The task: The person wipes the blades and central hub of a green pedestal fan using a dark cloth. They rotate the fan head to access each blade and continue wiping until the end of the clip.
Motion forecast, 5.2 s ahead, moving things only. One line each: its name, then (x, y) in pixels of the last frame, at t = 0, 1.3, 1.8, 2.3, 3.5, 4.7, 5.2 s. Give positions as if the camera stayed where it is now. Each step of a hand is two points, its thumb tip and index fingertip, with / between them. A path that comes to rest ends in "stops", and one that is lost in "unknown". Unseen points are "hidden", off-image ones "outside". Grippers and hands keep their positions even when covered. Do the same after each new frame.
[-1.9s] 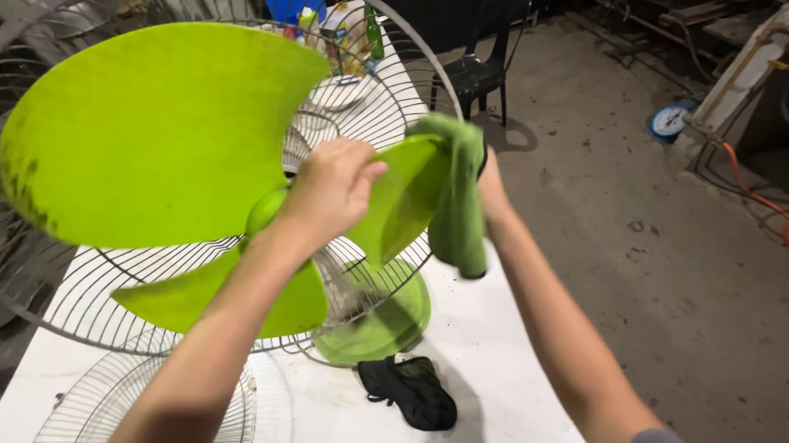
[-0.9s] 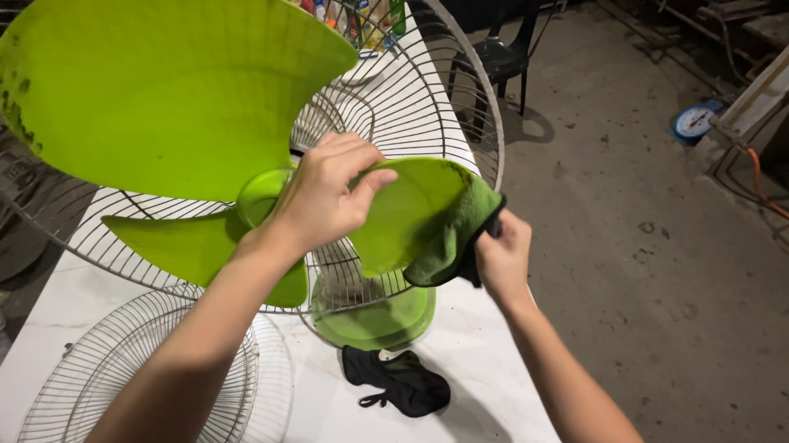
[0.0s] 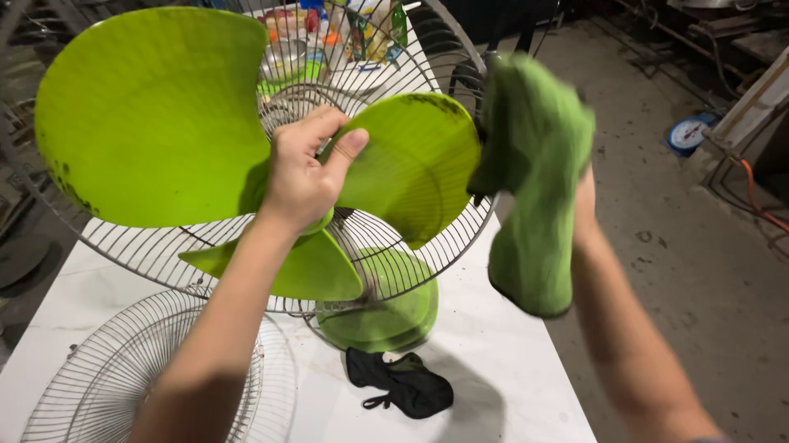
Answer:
green and black cloth: (536, 172) (423, 307) (420, 312) (402, 321) (370, 338) (346, 293) (319, 328)
green three-blade fan propeller: (290, 197) (273, 202) (273, 200) (277, 199) (285, 206) (284, 218) (285, 209)
left hand: (361, 132)/(351, 135) (372, 171)/(360, 166) (367, 158)/(355, 159) (385, 166)/(370, 160) (349, 373)/(380, 354) (355, 287)/(355, 272) (327, 325)/(330, 317)
right hand: (553, 144)/(544, 114) (407, 236)/(375, 234) (434, 259)/(399, 249) (413, 266)/(377, 264) (395, 321)/(394, 299) (392, 207)/(397, 202) (396, 207)/(402, 204)

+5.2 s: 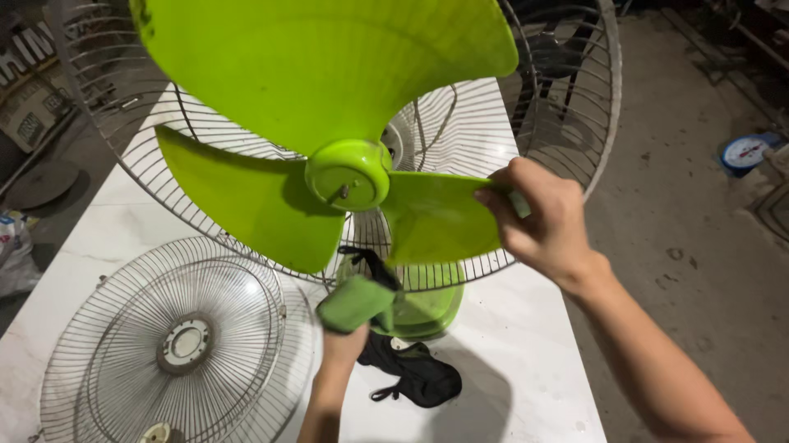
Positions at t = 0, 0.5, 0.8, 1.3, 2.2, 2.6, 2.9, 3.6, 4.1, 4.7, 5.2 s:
green and black cloth: (357, 302) (375, 236) (381, 243) (358, 298) (396, 277) (367, 294) (407, 238) (372, 319) (438, 224) (317, 288) (392, 202)
left hand: (366, 301)/(370, 293) (382, 234)/(383, 220) (392, 238)/(390, 224) (372, 295)/(376, 283) (408, 284)/(406, 270) (378, 293)/(372, 279) (409, 218)/(406, 198) (375, 318)/(376, 306) (476, 234)/(456, 198) (382, 260)/(374, 223) (415, 204)/(390, 151)
right hand: (484, 193)/(493, 191) (479, 192)/(493, 188) (483, 190)/(493, 188) (481, 194)/(489, 189) (481, 179)/(493, 176) (482, 174)/(494, 171) (485, 177)/(499, 175) (483, 179)/(495, 176) (488, 183)/(502, 182) (492, 204)/(497, 202) (493, 212)/(503, 212)

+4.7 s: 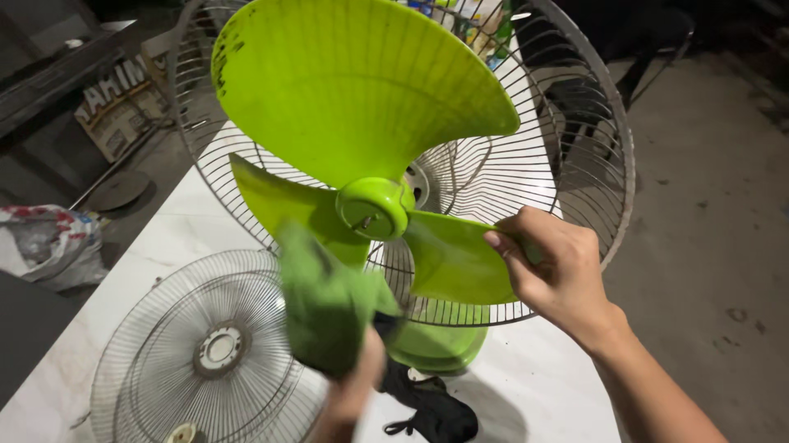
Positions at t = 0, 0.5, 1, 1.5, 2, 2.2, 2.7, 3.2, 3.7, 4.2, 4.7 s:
green and black cloth: (330, 305) (399, 230) (386, 255) (352, 225) (396, 285) (329, 271) (437, 232) (421, 249) (308, 278) (427, 334) (443, 317)
green three-blade fan propeller: (372, 208) (379, 204) (380, 210) (375, 208) (385, 205) (383, 207) (385, 206) (381, 211) (374, 216) (359, 208) (368, 191)
left hand: (395, 284)/(389, 248) (422, 232)/(400, 184) (410, 262)/(390, 215) (382, 270)/(369, 223) (412, 292)/(409, 268) (346, 265)/(316, 240) (417, 249)/(425, 212) (388, 244)/(402, 230) (308, 287)/(326, 289) (350, 344)/(403, 305) (422, 329)/(441, 290)
right hand: (496, 238)/(500, 236) (493, 246)/(503, 246) (492, 241)/(503, 243) (485, 244)/(494, 247) (494, 244)/(507, 248) (491, 254)/(504, 258) (494, 256)/(508, 258) (493, 263)/(505, 265) (486, 294)/(489, 288) (550, 359)/(540, 336) (546, 201)/(580, 134)

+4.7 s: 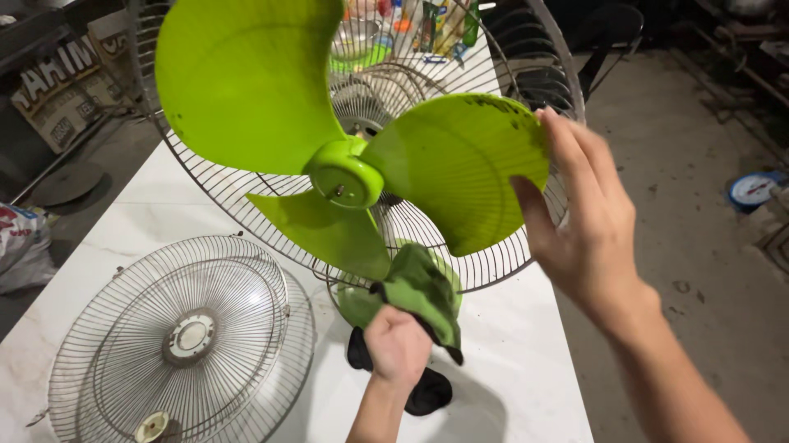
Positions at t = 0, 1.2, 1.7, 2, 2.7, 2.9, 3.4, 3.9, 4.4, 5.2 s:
green and black cloth: (422, 295) (409, 262) (413, 239) (427, 252) (427, 309) (409, 303) (423, 265) (402, 323) (407, 267) (435, 268)
green three-blade fan propeller: (345, 174) (343, 180) (347, 181) (348, 193) (348, 184) (349, 183) (345, 186) (345, 187) (344, 187) (337, 202)
left hand: (402, 309)/(419, 270) (393, 256)/(394, 241) (383, 210)/(393, 193) (400, 239)/(404, 219) (417, 307)/(425, 300) (393, 306)/(400, 294) (422, 268)/(423, 249) (400, 320)/(401, 304) (390, 252)/(393, 241) (430, 257)/(432, 218)
right hand: (518, 171)/(547, 103) (629, 152)/(629, 137) (467, 176)/(489, 161) (473, 171)/(488, 165) (472, 172)/(485, 164) (471, 172)/(484, 161) (471, 167)/(486, 158) (472, 171)/(482, 166) (473, 177)/(486, 167) (464, 180)/(475, 178)

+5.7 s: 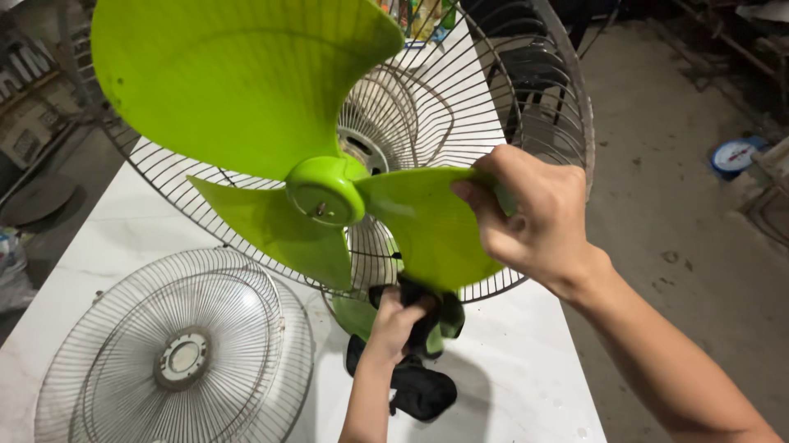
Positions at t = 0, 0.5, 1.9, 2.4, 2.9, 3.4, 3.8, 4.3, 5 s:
green and black cloth: (429, 314) (398, 254) (421, 261) (421, 307) (415, 267) (442, 297) (411, 322) (422, 255) (411, 333)
left hand: (429, 304)/(429, 293) (376, 243)/(378, 230) (387, 218)/(382, 197) (425, 296)/(425, 296) (395, 232)/(398, 215) (443, 285)/(442, 273) (373, 294)/(385, 287) (394, 218)/(397, 212) (384, 318)/(396, 334)
right hand: (465, 185)/(481, 180) (469, 183)/(481, 176) (465, 178)/(484, 174) (465, 173)/(480, 171) (461, 173)/(480, 170) (468, 176)/(481, 174) (458, 170)/(472, 168) (459, 173)/(473, 169) (457, 169)/(477, 162)

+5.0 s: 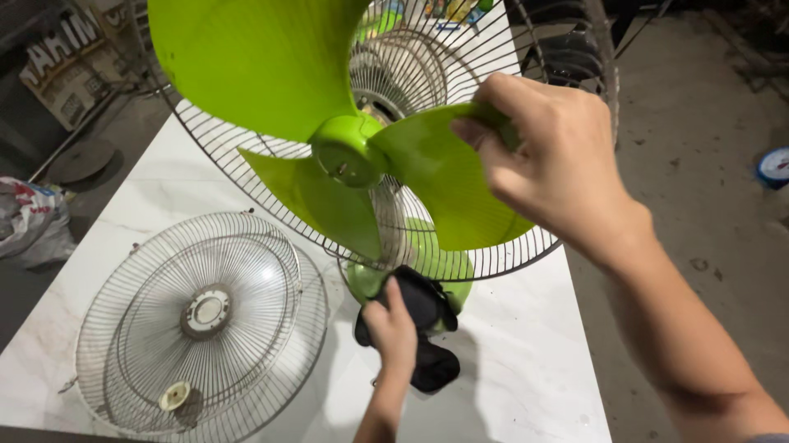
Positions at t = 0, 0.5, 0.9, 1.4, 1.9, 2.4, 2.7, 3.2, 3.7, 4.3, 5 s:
green and black cloth: (417, 302) (374, 286) (450, 259) (447, 240) (464, 287) (420, 306) (415, 286) (398, 203) (420, 235) (411, 311) (414, 227)
green three-blade fan propeller: (349, 150) (344, 167) (344, 165) (354, 170) (339, 178) (337, 158) (336, 162) (343, 155) (339, 164) stops
left hand: (391, 285)/(402, 302) (345, 303)/(349, 268) (441, 265)/(474, 222) (420, 212)/(427, 203) (440, 275)/(454, 265) (385, 299)/(396, 292) (372, 275)/(382, 267) (395, 190)/(404, 164) (433, 239)/(417, 218) (409, 303)/(406, 293) (431, 229)/(434, 217)
right hand: (471, 129)/(491, 122) (490, 262)/(486, 231) (502, 262)/(503, 259) (513, 256)/(505, 236) (493, 298)/(489, 292) (478, 147)/(493, 103) (479, 157)/(494, 125) (483, 156)/(496, 125) (483, 156)/(494, 142) (489, 162)/(499, 145) (490, 161)/(501, 148)

